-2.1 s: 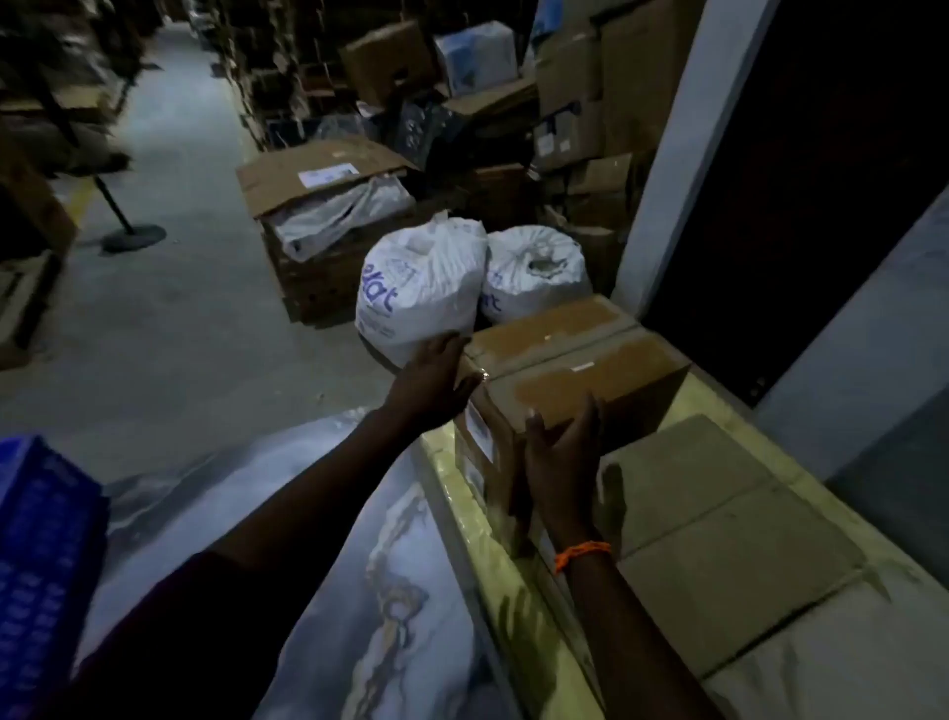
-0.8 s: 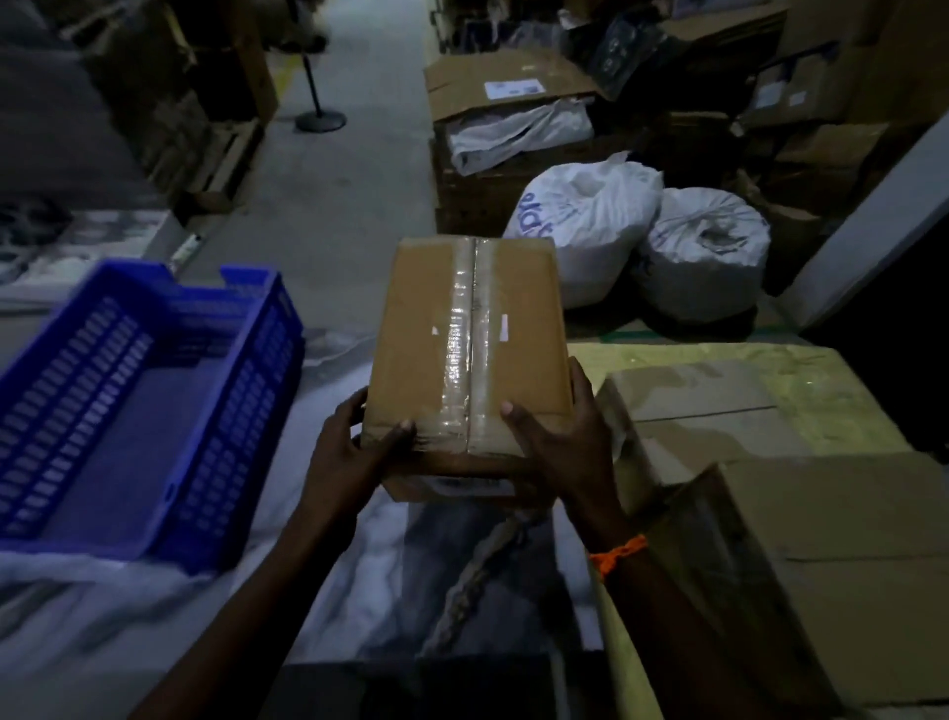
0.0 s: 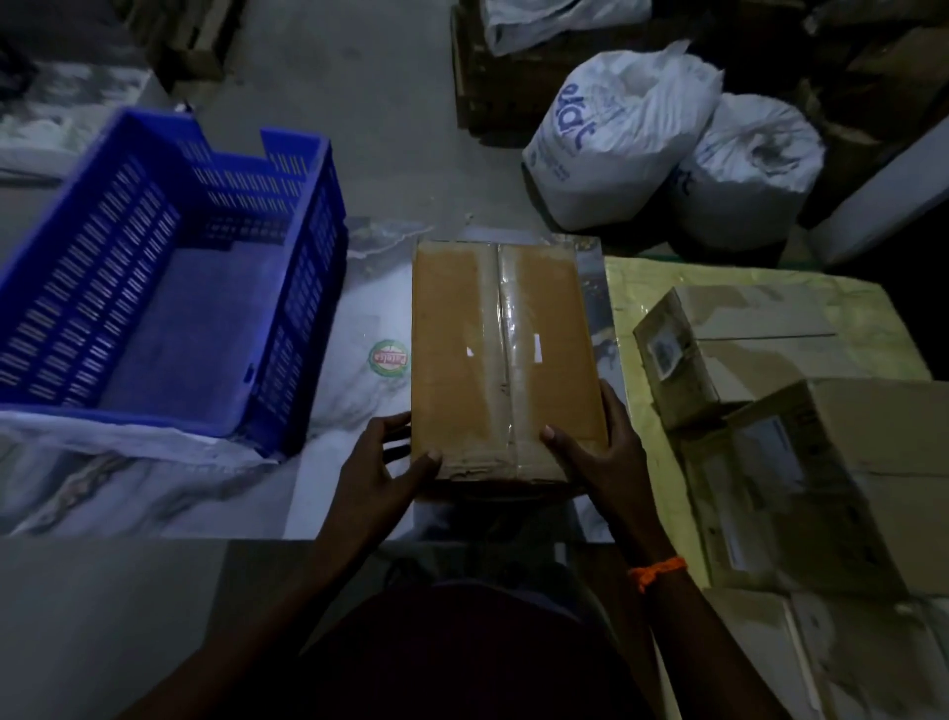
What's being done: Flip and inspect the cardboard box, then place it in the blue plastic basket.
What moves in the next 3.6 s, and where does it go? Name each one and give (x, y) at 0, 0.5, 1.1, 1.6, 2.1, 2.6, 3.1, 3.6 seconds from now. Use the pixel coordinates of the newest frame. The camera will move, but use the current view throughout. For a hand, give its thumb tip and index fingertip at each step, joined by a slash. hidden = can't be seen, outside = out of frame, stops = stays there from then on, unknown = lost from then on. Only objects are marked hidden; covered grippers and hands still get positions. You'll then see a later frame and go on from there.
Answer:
taped brown cardboard box: (504, 368) (501, 372) (529, 322) (550, 290) (539, 306) (531, 305) (552, 259) (525, 318)
left hand: (439, 450)/(415, 415) (426, 324)/(393, 304) (472, 268)/(429, 232) (452, 235)/(441, 248) (442, 307)/(424, 300) (468, 235)/(458, 230) (485, 242)/(450, 193) (439, 345)/(433, 337)
right hand: (545, 426)/(594, 376) (550, 331)/(567, 311) (587, 237)/(607, 222) (676, 260)/(640, 261) (644, 304)/(633, 296) (601, 225)/(596, 234) (651, 203)/(642, 204) (607, 325)/(593, 330)

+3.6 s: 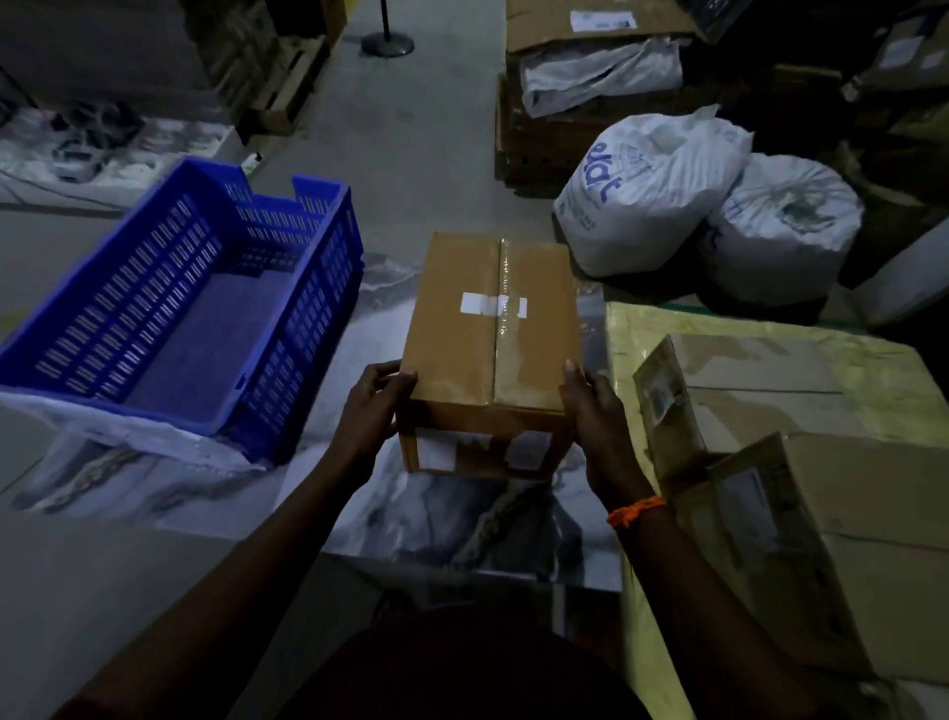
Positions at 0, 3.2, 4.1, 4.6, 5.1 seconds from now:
taped brown cardboard box: (491, 350) (479, 338) (486, 386) (508, 351) (498, 396)
left hand: (408, 369)/(406, 362) (410, 296)/(391, 281) (379, 379)/(375, 333) (380, 297)/(378, 301) (387, 414)/(377, 405)
right hand: (566, 361)/(560, 367) (539, 352)/(549, 340) (567, 346)/(595, 338) (638, 296)/(624, 321) (618, 414)/(608, 426)

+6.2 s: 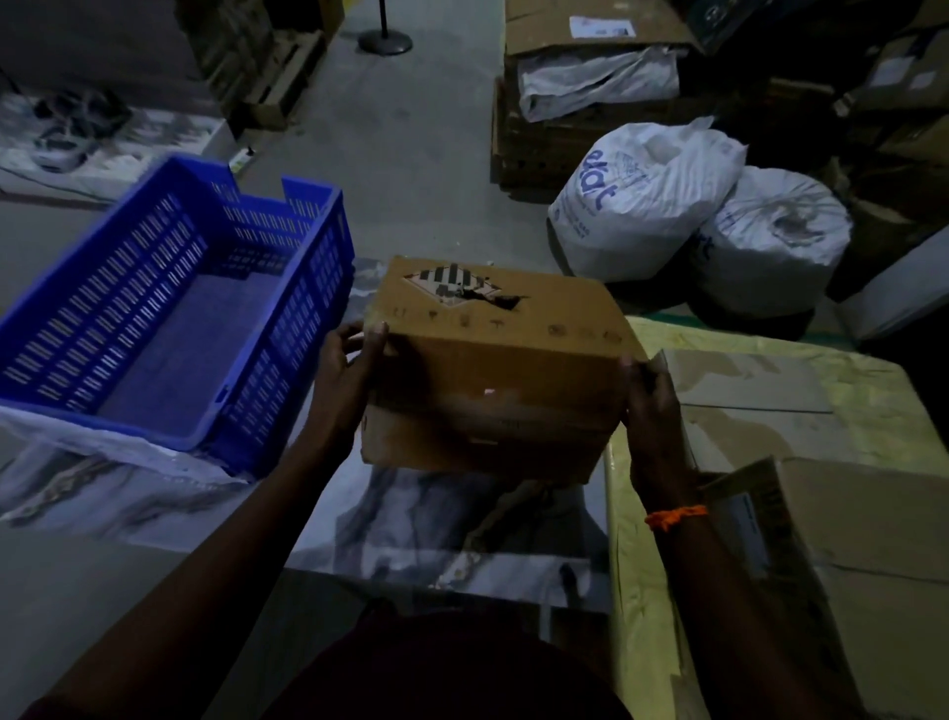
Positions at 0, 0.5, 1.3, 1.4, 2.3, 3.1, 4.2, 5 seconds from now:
taped brown cardboard box: (497, 368) (494, 387) (492, 386) (494, 386) (494, 382) (502, 383) (495, 407) (495, 405)
left hand: (380, 326)/(370, 322) (387, 412)/(367, 401) (484, 374)/(475, 325) (484, 376)/(475, 327) (450, 385)/(440, 337) (412, 326)/(367, 291) (479, 395)/(473, 352) (447, 416)/(439, 370)
right hand: (625, 352)/(621, 356) (598, 427)/(621, 419) (502, 370)/(523, 322) (502, 370)/(521, 322) (538, 386)/(559, 340) (613, 335)/(639, 340) (494, 392)/(513, 348) (526, 416)/(547, 366)

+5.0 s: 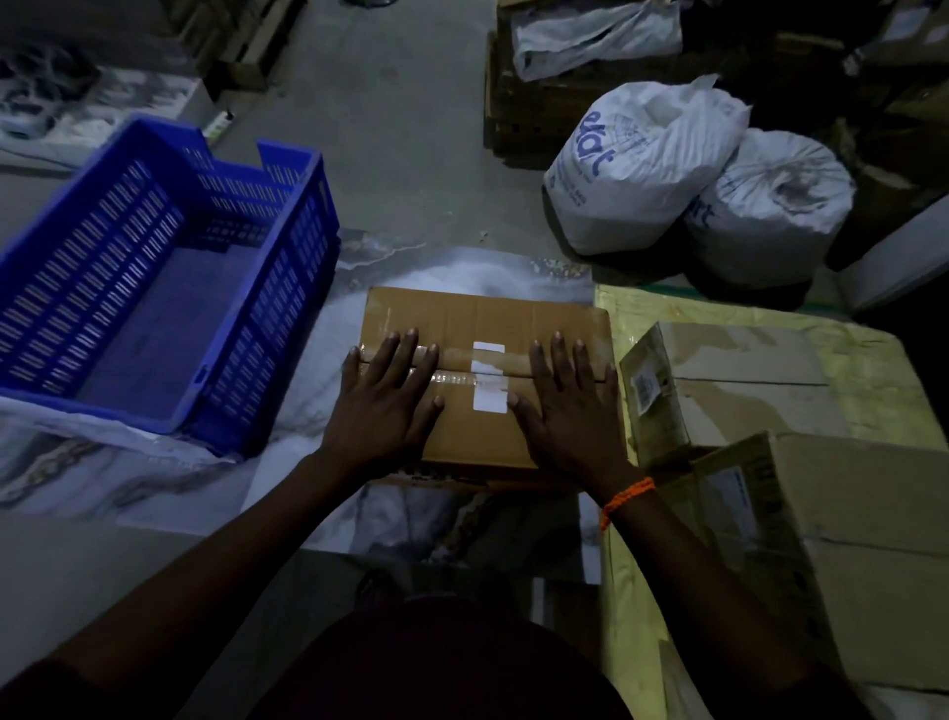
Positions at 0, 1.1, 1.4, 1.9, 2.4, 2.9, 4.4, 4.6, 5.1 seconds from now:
taped brown cardboard box: (485, 386) (486, 345) (474, 369) (482, 387) stops
left hand: (435, 398)/(427, 350) (367, 308)/(353, 309) (358, 389)/(337, 390) (442, 381)/(428, 338) (462, 385)/(457, 345) (428, 383)/(423, 330) (377, 420)/(355, 407) (413, 390)/(394, 340) (465, 364)/(463, 324)
right hand: (516, 396)/(538, 345) (626, 319)/(606, 340) (598, 398)/(591, 435) (500, 380)/(526, 339) (476, 381)/(487, 330) (516, 386)/(535, 333) (591, 419)/(616, 408) (538, 392)/(576, 351) (481, 360)/(497, 317)

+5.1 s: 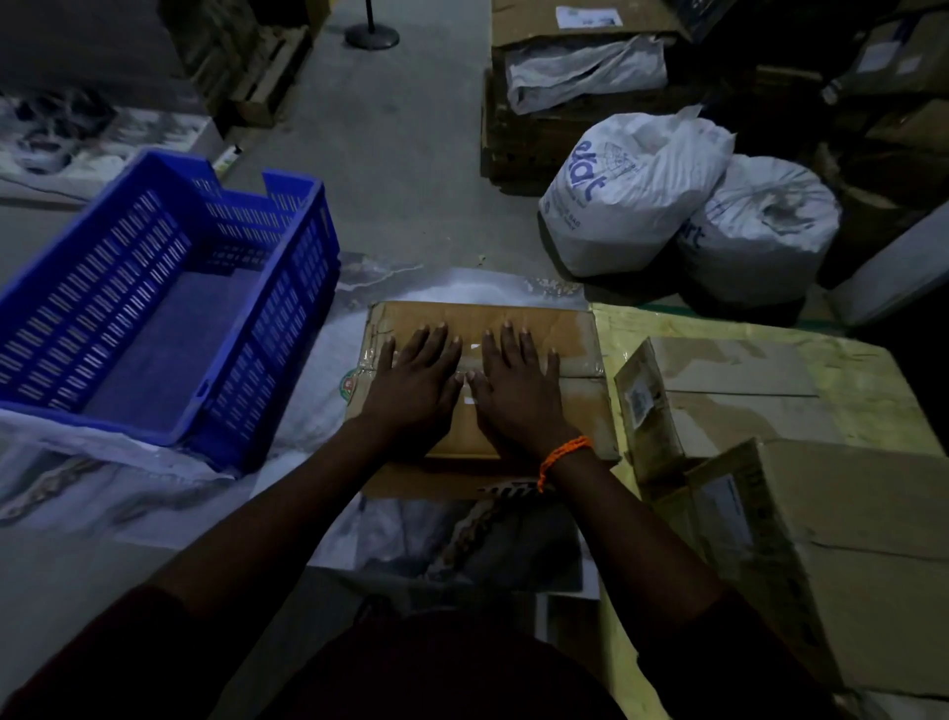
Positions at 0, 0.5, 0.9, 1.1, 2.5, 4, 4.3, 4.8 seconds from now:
taped brown cardboard box: (480, 395) (479, 395) (483, 397) (499, 403) (510, 370) (511, 369) (515, 374) (512, 321)
left hand: (459, 374)/(457, 337) (440, 400)/(428, 353) (435, 398)/(410, 352) (457, 401)/(431, 358) (460, 375)/(453, 365) (490, 358)/(453, 286) (467, 338)/(436, 304) (468, 329)/(414, 266)
right hand: (475, 371)/(490, 329) (507, 394)/(528, 348) (541, 381)/(606, 352) (562, 366)/(598, 366) (474, 398)/(482, 367) (524, 362)/(588, 297) (562, 339)/(592, 328) (561, 324)/(608, 291)

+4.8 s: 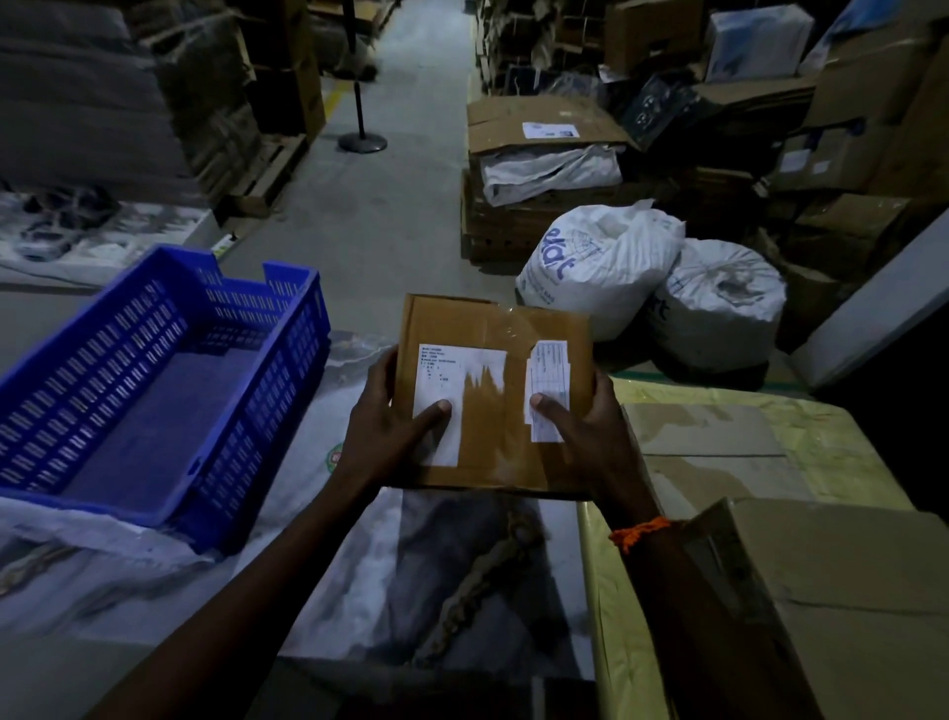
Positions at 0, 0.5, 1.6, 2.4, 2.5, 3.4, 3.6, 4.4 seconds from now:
taped brown cardboard box: (492, 395) (467, 427) (469, 463) (465, 387) (466, 401) (466, 420) stops
left hand: (452, 403)/(403, 347) (384, 435)/(391, 435) (434, 391)/(408, 378) (412, 377)/(372, 360) (412, 400)/(372, 380) (446, 372)/(444, 338) (449, 375)/(447, 340) (454, 408)/(441, 360)
right hand: (537, 396)/(577, 366) (549, 441)/(549, 436) (500, 391)/(514, 386) (531, 383)/(555, 372) (533, 401)/(561, 393) (458, 370)/(470, 334) (460, 374)/(472, 336) (480, 399)/(495, 348)

